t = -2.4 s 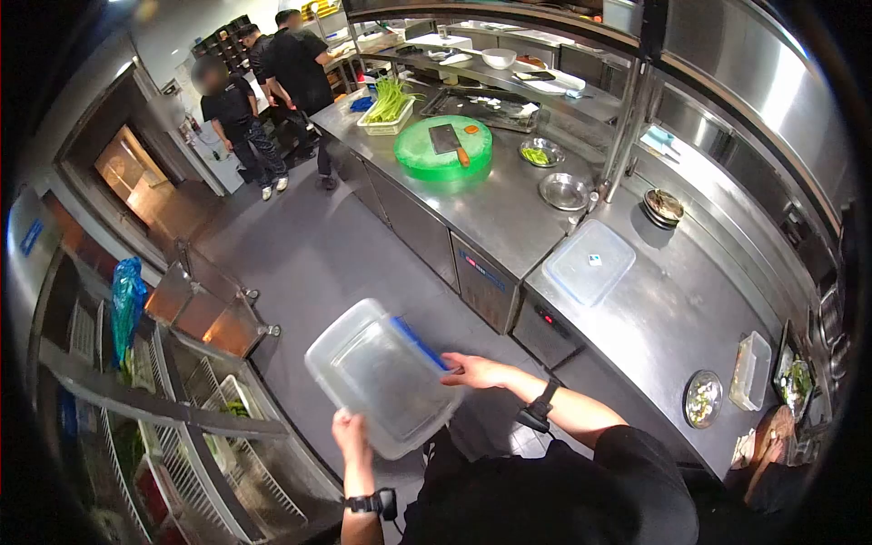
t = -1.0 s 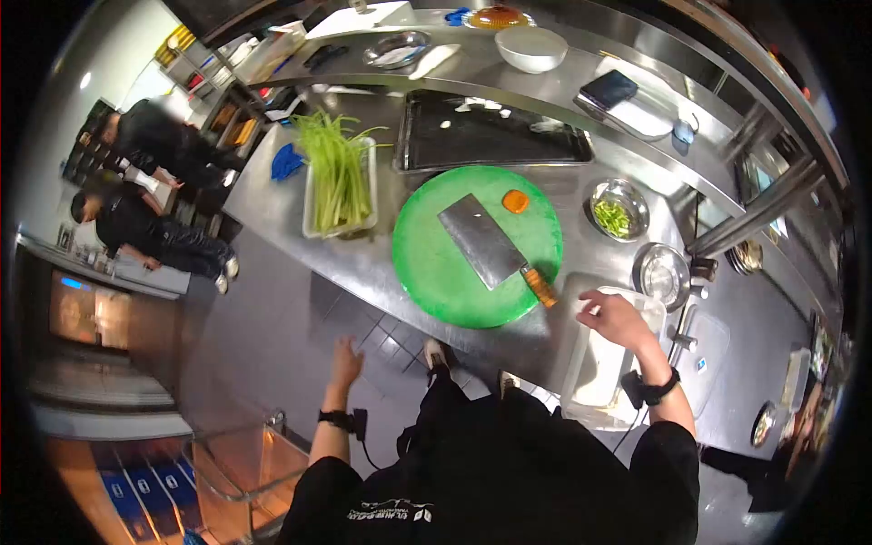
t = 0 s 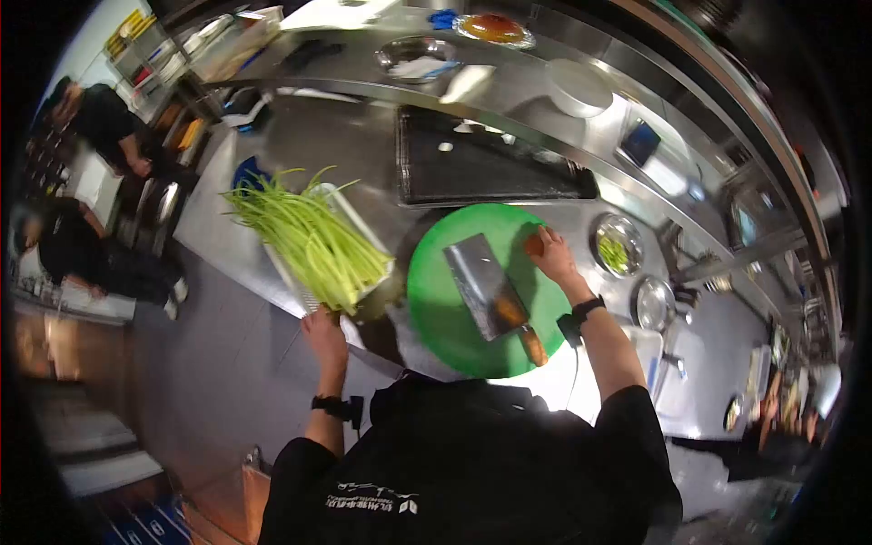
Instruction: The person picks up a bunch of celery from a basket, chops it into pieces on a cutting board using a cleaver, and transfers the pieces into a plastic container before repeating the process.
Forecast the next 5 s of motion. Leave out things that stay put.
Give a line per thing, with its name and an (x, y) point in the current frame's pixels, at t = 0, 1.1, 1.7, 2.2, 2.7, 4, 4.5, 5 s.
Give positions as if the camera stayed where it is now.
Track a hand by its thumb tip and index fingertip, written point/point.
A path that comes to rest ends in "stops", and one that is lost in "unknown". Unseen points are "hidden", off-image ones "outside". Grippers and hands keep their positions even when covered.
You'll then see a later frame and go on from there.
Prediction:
white plastic basket of celery: (327, 251) (317, 264) (305, 266) stops
orange carrot chunk: (535, 244) (601, 279) stops
cleaver with wooden handle: (488, 292) (488, 292) (505, 306) (509, 313) (508, 312) (349, 285) (342, 272) (371, 285)
bunch of celery stalks: (311, 238) (297, 264) (307, 259) (308, 260) (303, 252) (277, 242) (220, 193) (259, 209)
left hand: (336, 316)/(324, 307) (374, 288)/(365, 278) (331, 273)/(322, 213) (327, 268)/(326, 226) (313, 250)/(315, 221) (285, 254)/(278, 221) (228, 206)/(209, 172) (266, 215)/(256, 175)
right hand: (532, 255)/(540, 226) (562, 330)/(572, 311) (548, 373)/(552, 352) (545, 375)/(551, 366) (541, 373)/(550, 366) (372, 310)/(384, 304) (372, 307)/(383, 302) (424, 318)/(430, 301)

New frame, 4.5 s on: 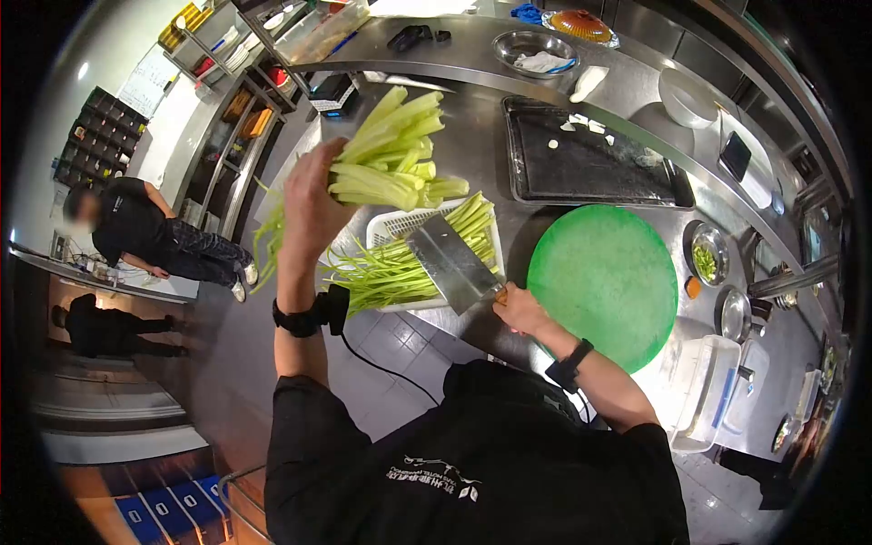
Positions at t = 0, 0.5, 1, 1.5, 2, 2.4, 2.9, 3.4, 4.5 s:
cleaver with wooden handle: (456, 266) (492, 281) (529, 291) (668, 290) (677, 319) (665, 304) (657, 303) (667, 305) (624, 293)
bunch of celery stalks: (357, 170) (429, 191) (463, 232) (568, 278) (593, 287) (590, 287) (585, 293) (579, 297) (558, 309)
left hand: (366, 186)/(347, 144) (433, 199)/(436, 151) (468, 240)/(475, 193) (579, 281)/(592, 261) (600, 315)/(618, 259) (600, 317)/(617, 258) (599, 311)/(612, 270) (593, 312)/(605, 277) (569, 325)/(587, 288)
right hand: (495, 304)/(505, 299) (553, 318)/(558, 301) (590, 321)/(596, 307) (678, 350)/(692, 335) (674, 383)/(683, 365) (665, 371)/(673, 351) (657, 361)/(668, 349) (675, 374)/(684, 357) (655, 347)/(663, 342)

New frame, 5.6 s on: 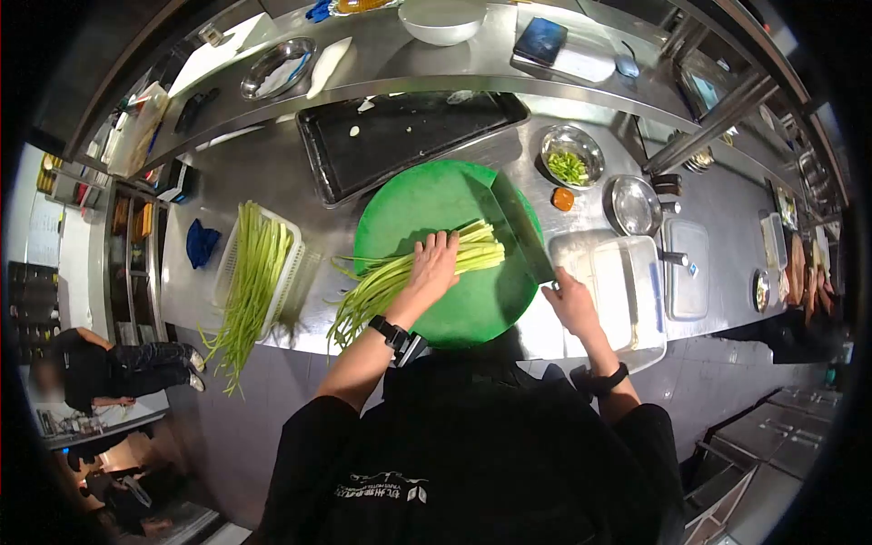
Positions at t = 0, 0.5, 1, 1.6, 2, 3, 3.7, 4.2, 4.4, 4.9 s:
cleaver with wooden handle: (523, 232) (496, 242) (480, 251) (457, 215) (470, 227) (461, 243) (447, 235) (440, 262) (424, 244) (447, 251)
bunch of celery stalks: (425, 268) (412, 268) (410, 268) (413, 266) (411, 267) (424, 259) (424, 256) (427, 258) (431, 256) (435, 249)
left hand: (453, 275)/(455, 233) (441, 275)/(435, 239) (444, 274)/(433, 237) (443, 273)/(436, 240) (430, 277)/(422, 243) (429, 278)/(415, 241) (426, 284)/(406, 240) (419, 275)/(410, 257) (421, 273)/(410, 255) (420, 283)/(396, 241)
right hand: (544, 289)/(553, 276) (518, 299)/(529, 289) (510, 314)/(520, 311) (485, 269)/(494, 267) (508, 284)/(515, 283) (504, 299)/(512, 296) (484, 278)/(491, 272) (482, 310)/(489, 303) (464, 294)/(470, 285) (493, 301)/(500, 297)

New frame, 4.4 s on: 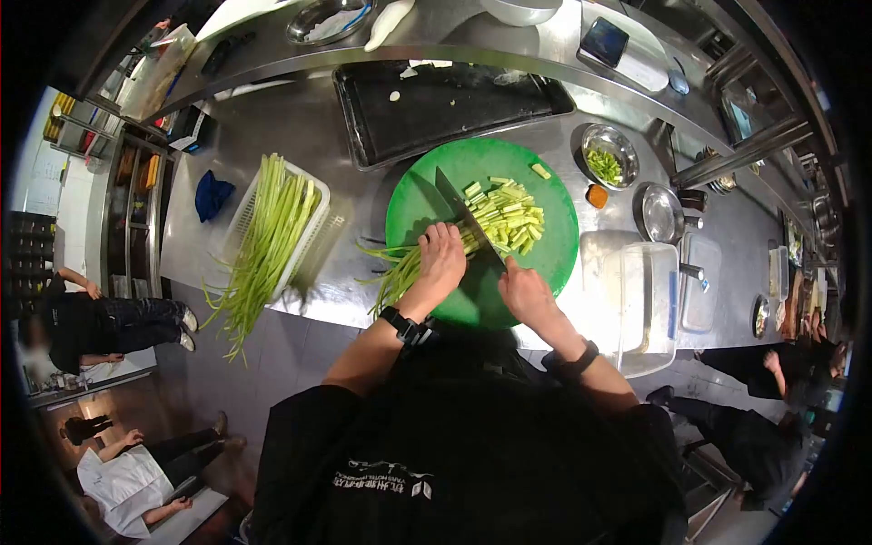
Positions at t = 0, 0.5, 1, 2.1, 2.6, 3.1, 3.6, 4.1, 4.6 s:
cleaver with wooden handle: (470, 219) (500, 230) (466, 223) (483, 227) (451, 230) (471, 248) (475, 235) (443, 238) (461, 247)
bunch of celery stalks: (470, 233) (477, 228) (485, 227) (493, 221) stops
left hand: (457, 249)/(448, 229) (455, 260)/(437, 213) (457, 260)/(443, 225) (448, 262)/(433, 222) (439, 276)/(429, 250) (437, 277)/(422, 241) (440, 264)/(435, 240) (432, 271)/(427, 253) (444, 284)/(422, 246)
right hand: (505, 276)/(511, 268) (541, 287)/(547, 284) (503, 272)/(510, 267) (524, 285)/(529, 275) (491, 282)/(496, 274) (519, 303)/(522, 290) (517, 288)/(521, 281) (485, 290)/(490, 281) (509, 297)/(513, 289)

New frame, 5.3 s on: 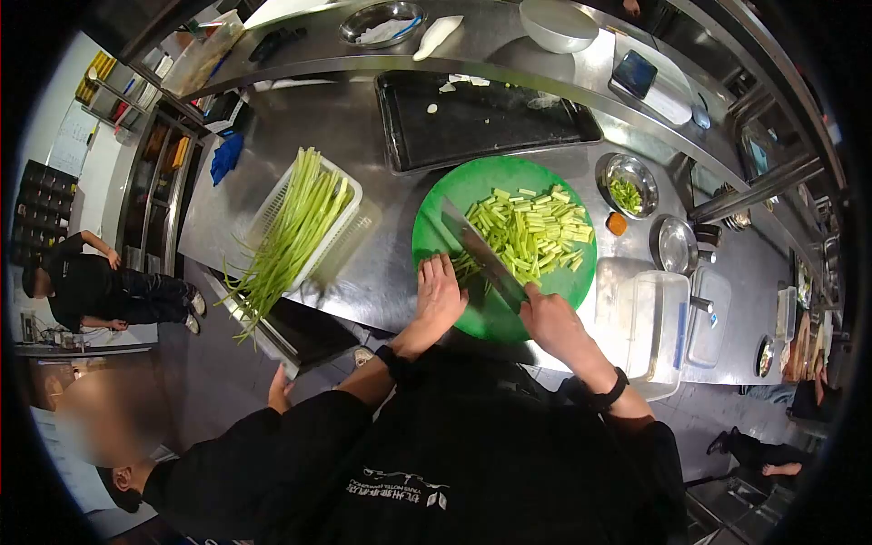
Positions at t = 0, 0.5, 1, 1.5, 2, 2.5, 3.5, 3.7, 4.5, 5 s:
cleaver with wooden handle: (484, 256) (491, 255) (472, 267) (467, 286) (616, 236) (611, 260) (602, 274) (603, 289) (550, 334) (538, 334)
left hand: (462, 286)/(445, 253) (461, 285)/(447, 257) (452, 291)/(448, 278) (445, 298)/(447, 290) (515, 270)/(520, 260) (557, 263)/(562, 254) (497, 322)/(498, 310) (497, 328)/(496, 318) (500, 336)/(508, 325) (505, 329)/(509, 323)
right hand: (526, 306)/(531, 298) (532, 305)/(537, 295) (516, 310)/(518, 298) (516, 328)/(518, 317) (624, 285)/(629, 279) (620, 306)/(622, 308) (610, 324)/(608, 326) (611, 341)/(612, 346) (597, 363)/(599, 355) (590, 363)/(588, 360)

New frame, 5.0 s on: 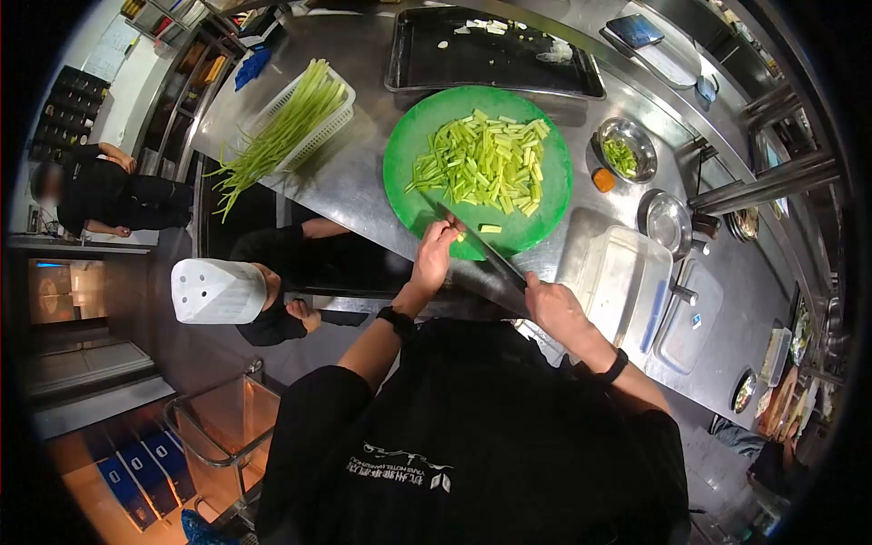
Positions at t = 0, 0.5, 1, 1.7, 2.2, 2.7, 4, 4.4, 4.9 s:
cleaver with wooden handle: (480, 243) (475, 244) (483, 250) (518, 242) (527, 247) (528, 244) (508, 246) (505, 242) (530, 224)
left hand: (452, 238)/(457, 231) (450, 243)/(453, 236) (444, 243)/(449, 236) (492, 164)/(502, 157) (514, 178)/(518, 171) (475, 198)/(471, 185) (462, 226)/(465, 222) (460, 228)/(465, 222) (450, 217)/(455, 202)
right hand: (531, 290)/(532, 289) (527, 294)/(527, 288) (525, 289)/(527, 278) (559, 289)/(564, 283) (563, 294)/(571, 291) (562, 292)/(570, 288) (551, 290)/(556, 286) (553, 283)/(559, 277) (566, 277)/(573, 276)

